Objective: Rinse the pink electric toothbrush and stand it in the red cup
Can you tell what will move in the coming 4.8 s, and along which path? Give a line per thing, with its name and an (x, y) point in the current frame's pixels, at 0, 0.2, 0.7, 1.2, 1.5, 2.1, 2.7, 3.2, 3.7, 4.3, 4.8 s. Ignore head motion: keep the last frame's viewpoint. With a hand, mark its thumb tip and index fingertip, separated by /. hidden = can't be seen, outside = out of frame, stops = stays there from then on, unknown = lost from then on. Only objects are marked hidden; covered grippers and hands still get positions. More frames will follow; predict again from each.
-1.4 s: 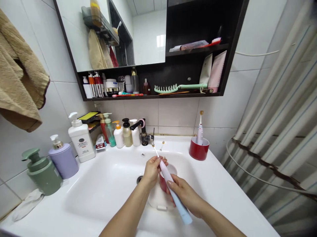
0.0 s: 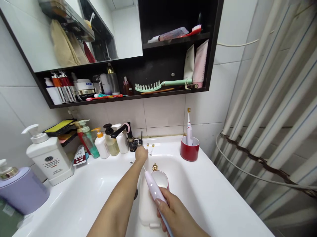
pink and blue electric toothbrush: (158, 197) (159, 196) (159, 211) (157, 218) (158, 221) (158, 221) (158, 219) (157, 220) (156, 176) (161, 148) (163, 131)
red cup: (161, 182) (161, 182) (161, 182) (161, 182) (161, 182) (161, 182) (161, 182) (161, 182) (161, 196) (164, 167) (166, 148)
white toothbrush head: (147, 147) (148, 145) (137, 153) (136, 157) (139, 157) (141, 157) (141, 158) (141, 158) (161, 133) (161, 124) (162, 115)
left hand: (147, 150)/(146, 151) (152, 152)/(151, 151) (142, 157)/(143, 159) (141, 161)/(140, 166) (144, 163)/(143, 167) (148, 165)/(148, 167) (148, 163)/(150, 169) (150, 164)/(152, 170) (153, 190)/(157, 183) (161, 168)/(164, 168) (164, 148)/(165, 146)
right hand: (155, 198)/(152, 197) (156, 197)/(152, 193) (155, 201)/(151, 198) (154, 201)/(150, 205) (155, 201)/(153, 209) (153, 202)/(152, 209) (155, 200)/(153, 208) (154, 201)/(152, 206) (157, 162)/(155, 163) (160, 147)/(157, 149) (162, 134)/(161, 133)

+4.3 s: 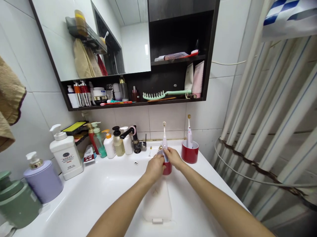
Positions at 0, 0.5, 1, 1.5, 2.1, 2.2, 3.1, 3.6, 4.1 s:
pink and blue electric toothbrush: (165, 148) (166, 135) (163, 136) stops
patterned pink electric toothbrush: (189, 137) (189, 137) (189, 137) (189, 137) (189, 137) (189, 137) (160, 165) (145, 183) (152, 202)
red cup: (167, 167) (168, 151) (166, 149) stops
red cup: (190, 152) (190, 152) (190, 152) (190, 152) (190, 152) (190, 152) (168, 187) (161, 193) (162, 190)
white toothbrush head: (164, 128) (165, 120) (162, 120) stops
white toothbrush head: (189, 121) (189, 121) (189, 121) (189, 121) (189, 121) (189, 121) (153, 141) (127, 141) (138, 161)
left hand: (164, 167)/(167, 166) (166, 150)/(168, 148) (161, 139)/(156, 128) (164, 137)/(157, 124) (155, 144)/(165, 161) (154, 149)/(163, 166) (166, 166)/(163, 161) (140, 162)/(139, 159) (143, 177)/(146, 176)
right hand: (163, 149)/(161, 151) (165, 137)/(164, 137) (171, 134)/(174, 126) (179, 134)/(174, 126) unknown

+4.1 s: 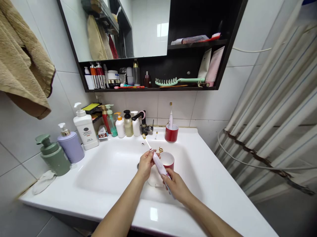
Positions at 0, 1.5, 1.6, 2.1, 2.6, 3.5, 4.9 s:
patterned pink electric toothbrush: (160, 167) (163, 166) (170, 162) (173, 154) (171, 159) (163, 173) (167, 172)
white toothbrush head: (146, 141) (146, 141) (153, 136) (158, 132) (155, 136) (146, 145) (151, 143)
left hand: (153, 151)/(155, 151) (149, 147)/(150, 149) (155, 142)/(154, 143) (162, 136)/(159, 135) unknown
right hand: (161, 176)/(160, 177) (166, 173)/(165, 177) (172, 169)/(170, 173) (176, 167)/(170, 164) (174, 170)/(170, 171) (164, 175)/(166, 183) (167, 172)/(166, 180)

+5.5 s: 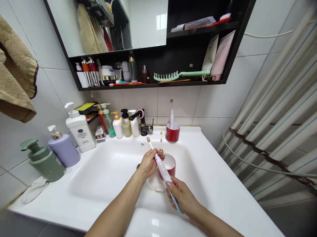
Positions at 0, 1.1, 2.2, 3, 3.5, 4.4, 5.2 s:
pink and blue electric toothbrush: (171, 120) (171, 120) (171, 120) (164, 149) (172, 171) (161, 176) (162, 176)
patterned pink electric toothbrush: (166, 178) (169, 156) (197, 120) stops
red cup: (172, 133) (172, 133) (174, 132) (167, 170) (164, 163) stops
red cup: (169, 166) (169, 174) (194, 136) stops
white toothbrush head: (171, 105) (171, 105) (171, 105) (164, 130) (157, 136) (145, 145) (144, 146)
white toothbrush head: (150, 144) (168, 138) (199, 105) stops
left hand: (157, 149)/(157, 152) (165, 174)/(169, 173) (185, 133)/(188, 128) (163, 172)/(167, 169) (158, 149)/(161, 149) (149, 150)/(149, 150) (149, 150)/(148, 150)
right hand: (166, 179)/(166, 186) (166, 152)/(167, 157) (195, 121)/(196, 124) (163, 153)/(162, 152) (169, 159)/(166, 167) (159, 174)/(156, 175) (158, 173)/(155, 176)

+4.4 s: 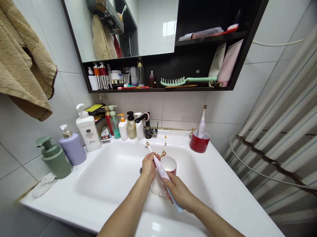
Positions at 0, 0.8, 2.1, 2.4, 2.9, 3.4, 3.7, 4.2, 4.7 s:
pink and blue electric toothbrush: (166, 180) (166, 181) (172, 175) (171, 171) (174, 169) (169, 184) stops
white toothbrush head: (150, 148) (149, 149) (157, 138) (162, 137) (163, 136) (151, 143) (151, 144) (153, 145) (156, 145)
left hand: (154, 153)/(154, 154) (154, 153)/(153, 153) (160, 143)/(159, 144) (163, 139)/(161, 140) (170, 142)/(171, 141) (156, 147)/(155, 149) (155, 148)/(155, 150) (159, 150)/(157, 152) (162, 151)/(163, 153)
right hand: (164, 179)/(161, 179) (163, 178)/(160, 180) (171, 172)/(168, 175) (173, 172)/(168, 169) (175, 170)/(169, 166) (167, 179)/(163, 176) stops

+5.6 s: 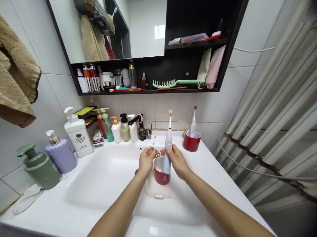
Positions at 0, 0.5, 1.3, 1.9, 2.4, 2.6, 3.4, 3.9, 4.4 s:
pink and blue electric toothbrush: (168, 150) (165, 156) (171, 125) stops
patterned pink electric toothbrush: (193, 127) (193, 127) (193, 127) (193, 127) (193, 127) (193, 127) (160, 153) (154, 160) (157, 170)
red cup: (161, 172) (166, 174) (171, 139) (170, 138) stops
red cup: (191, 141) (191, 141) (191, 141) (191, 141) (191, 141) (191, 142) (166, 174) (162, 171) (162, 171)
white toothbrush head: (170, 118) (165, 135) (172, 110) stops
white toothbrush head: (195, 111) (195, 111) (195, 111) (195, 111) (195, 111) (195, 111) (154, 128) (136, 132) (140, 145)
left hand: (157, 153)/(157, 151) (162, 173)/(165, 174) (169, 138)/(171, 133) (192, 127)/(176, 110) (170, 124)/(179, 140) (172, 138)/(177, 151) (162, 146)/(162, 143) (148, 147)/(148, 146) (146, 152)/(147, 152)
right hand: (166, 150)/(164, 152) (163, 153)/(161, 156) (170, 125)/(170, 124) (190, 126)/(198, 110) unknown

